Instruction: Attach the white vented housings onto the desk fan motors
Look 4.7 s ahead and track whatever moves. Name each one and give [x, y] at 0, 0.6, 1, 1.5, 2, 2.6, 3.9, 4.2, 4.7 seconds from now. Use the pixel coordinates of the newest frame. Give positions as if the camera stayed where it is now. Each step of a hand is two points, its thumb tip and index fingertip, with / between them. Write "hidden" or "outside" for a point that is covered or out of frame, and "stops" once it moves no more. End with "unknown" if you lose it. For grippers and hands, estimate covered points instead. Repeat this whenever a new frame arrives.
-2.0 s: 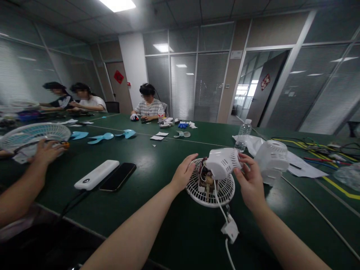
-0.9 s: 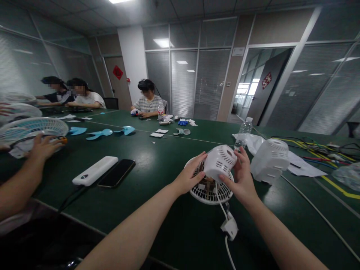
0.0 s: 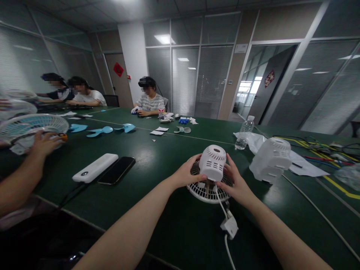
left hand: [206, 178]/[204, 154] [205, 178]/[204, 154] [205, 178]/[204, 154] [206, 186]/[205, 155] [205, 187]/[205, 156] [206, 188]/[206, 156] [204, 183]/[200, 154] stops
right hand: [218, 181]/[228, 154] [219, 182]/[227, 155] [221, 181]/[227, 156] [221, 186]/[225, 158] [219, 185]/[223, 158] [219, 186]/[223, 159] [213, 181]/[218, 160] stops

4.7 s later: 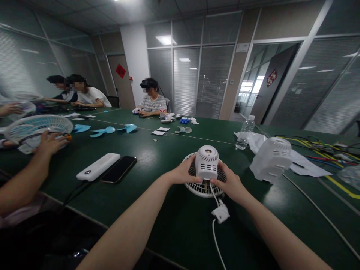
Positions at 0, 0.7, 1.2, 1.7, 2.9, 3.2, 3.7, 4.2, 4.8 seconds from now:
white fan grille with motor and cord: [205, 178] [204, 177] [205, 178] [205, 178] [204, 177] [203, 179] [201, 180] [199, 182] [199, 182]
left hand: [201, 182]/[200, 154] [198, 178]/[199, 151] [198, 181]/[199, 154] [200, 181]/[199, 153] [192, 164]/[197, 160] [194, 165]/[194, 167] [199, 173]/[198, 150] [200, 178]/[199, 159] [198, 177]/[199, 158]
right hand: [212, 178]/[215, 159] [215, 178]/[217, 160] [215, 181]/[215, 162] [213, 180]/[215, 164] [221, 174]/[223, 160] [215, 178]/[222, 161] stops

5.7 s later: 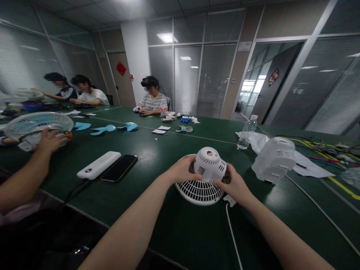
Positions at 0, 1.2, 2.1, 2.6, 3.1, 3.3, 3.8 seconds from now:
white vented motor housing: [210, 164] [213, 163] [238, 183] [358, 233] outside [328, 143] [285, 142]
white fan grille with motor and cord: [201, 181] [208, 174] [224, 196] [322, 240] stops
left hand: [200, 178]/[201, 157] [195, 164]/[201, 157] [182, 157]/[185, 155] stops
right hand: [216, 180]/[219, 164] [223, 175]/[227, 160] [237, 201]/[249, 177] [336, 244]/outside outside [319, 158]/outside [270, 152]/[303, 148]

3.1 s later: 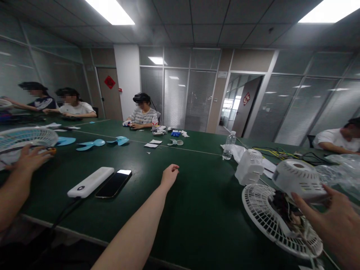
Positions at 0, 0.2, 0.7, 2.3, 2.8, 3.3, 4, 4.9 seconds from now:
white vented motor housing: [298, 180] [271, 153] [253, 153] [198, 144] [198, 144] [198, 144] [198, 144] [197, 141]
white fan grille with motor and cord: [280, 219] [280, 219] [280, 219] hidden [211, 199] [196, 189] [196, 186] [197, 186]
stack of white vented housings: [249, 167] [249, 167] [243, 168] [193, 154] stops
left hand: [177, 169]/[179, 168] [177, 169]/[179, 168] [176, 170]/[179, 167] [184, 174]/[186, 173] [184, 173]/[186, 173] [183, 170]/[185, 169] [183, 170]/[184, 167] [183, 169]/[185, 166]
right hand: [294, 192]/[322, 180] [269, 163]/[290, 157] [244, 160]/[264, 156] unknown

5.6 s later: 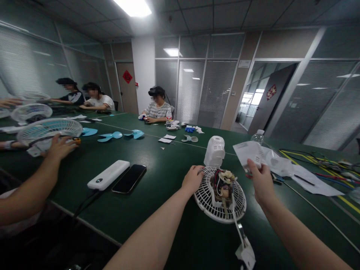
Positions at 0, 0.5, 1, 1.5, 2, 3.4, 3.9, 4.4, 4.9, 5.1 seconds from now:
white vented motor housing: [249, 154] [241, 175] [229, 180] stops
white fan grille with motor and cord: [220, 194] [225, 201] stops
left hand: [202, 171]/[205, 168] [210, 170]/[211, 160] [220, 179]/[219, 166] [219, 181]/[218, 167] [227, 201]/[221, 167] [227, 203]/[221, 168] [227, 207]/[221, 167] [227, 209]/[221, 167] [228, 205]/[220, 166] [230, 205]/[223, 167]
right hand: [249, 160]/[253, 160] [240, 188]/[253, 178] [236, 194]/[240, 176] [239, 195]/[242, 175] [239, 197]/[243, 175] [242, 199]/[242, 176] [238, 201]/[240, 175] stops

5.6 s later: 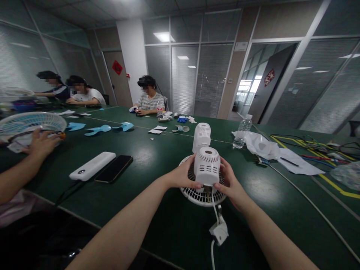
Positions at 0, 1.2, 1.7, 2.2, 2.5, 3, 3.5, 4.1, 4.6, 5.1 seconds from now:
white fan grille with motor and cord: [204, 184] [204, 181] [203, 181] [203, 182] [203, 182] [204, 180] [203, 180] [201, 179] [197, 183] [197, 182]

